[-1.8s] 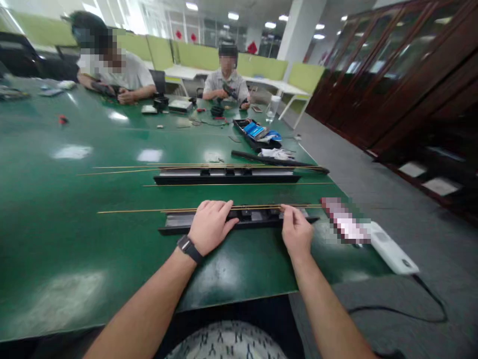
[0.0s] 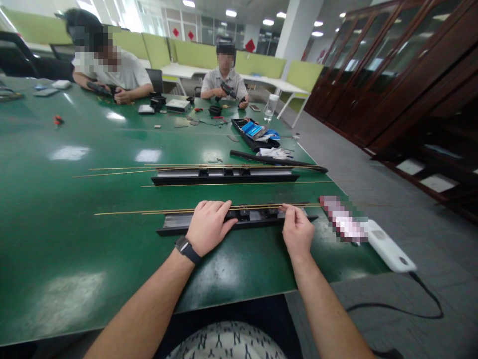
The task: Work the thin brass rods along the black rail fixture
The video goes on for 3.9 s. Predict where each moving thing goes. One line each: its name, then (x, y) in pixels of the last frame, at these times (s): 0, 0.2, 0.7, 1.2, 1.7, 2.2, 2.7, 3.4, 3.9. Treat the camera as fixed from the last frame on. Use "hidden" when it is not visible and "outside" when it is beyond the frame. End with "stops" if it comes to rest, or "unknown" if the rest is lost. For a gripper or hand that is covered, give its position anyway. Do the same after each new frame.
thin brass rod: (267, 206) (266, 206) (264, 206) (261, 206) (259, 206) (257, 206) (253, 208) (250, 208) (248, 208)

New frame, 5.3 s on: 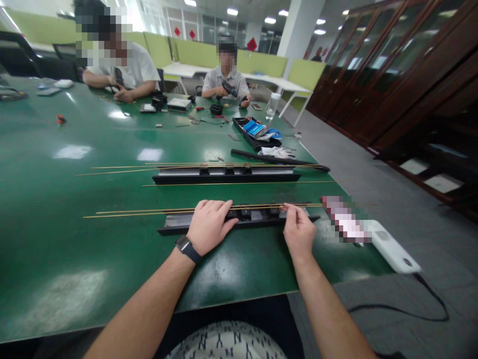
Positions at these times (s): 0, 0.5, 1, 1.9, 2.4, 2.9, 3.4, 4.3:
thin brass rod: (243, 207) (238, 208) (235, 208) (230, 208) (226, 208) (222, 208) (219, 208) (215, 208)

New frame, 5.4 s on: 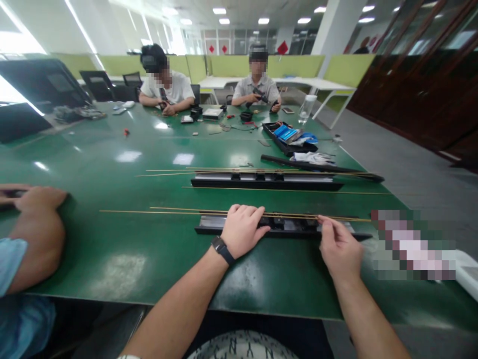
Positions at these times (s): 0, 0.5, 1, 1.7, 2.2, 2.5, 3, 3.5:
thin brass rod: (240, 214) (238, 215) (231, 214) (223, 213) (220, 213) (218, 214) (216, 213) (214, 213)

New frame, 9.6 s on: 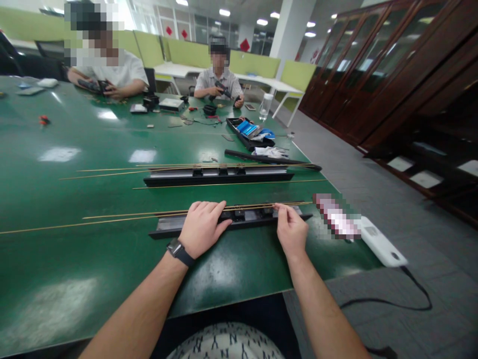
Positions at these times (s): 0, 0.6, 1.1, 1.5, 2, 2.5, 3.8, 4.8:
thin brass rod: (175, 214) (177, 214) (181, 214) (184, 213) (187, 212) (191, 212) (204, 211) (211, 210)

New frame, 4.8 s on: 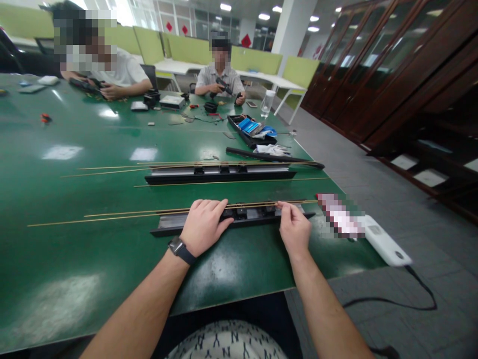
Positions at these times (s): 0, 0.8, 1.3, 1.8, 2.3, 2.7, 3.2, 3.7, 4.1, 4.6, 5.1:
thin brass rod: (212, 208) (218, 208) (222, 207) (226, 207) (230, 208) (230, 207) (234, 207) (237, 207) (238, 206) stops

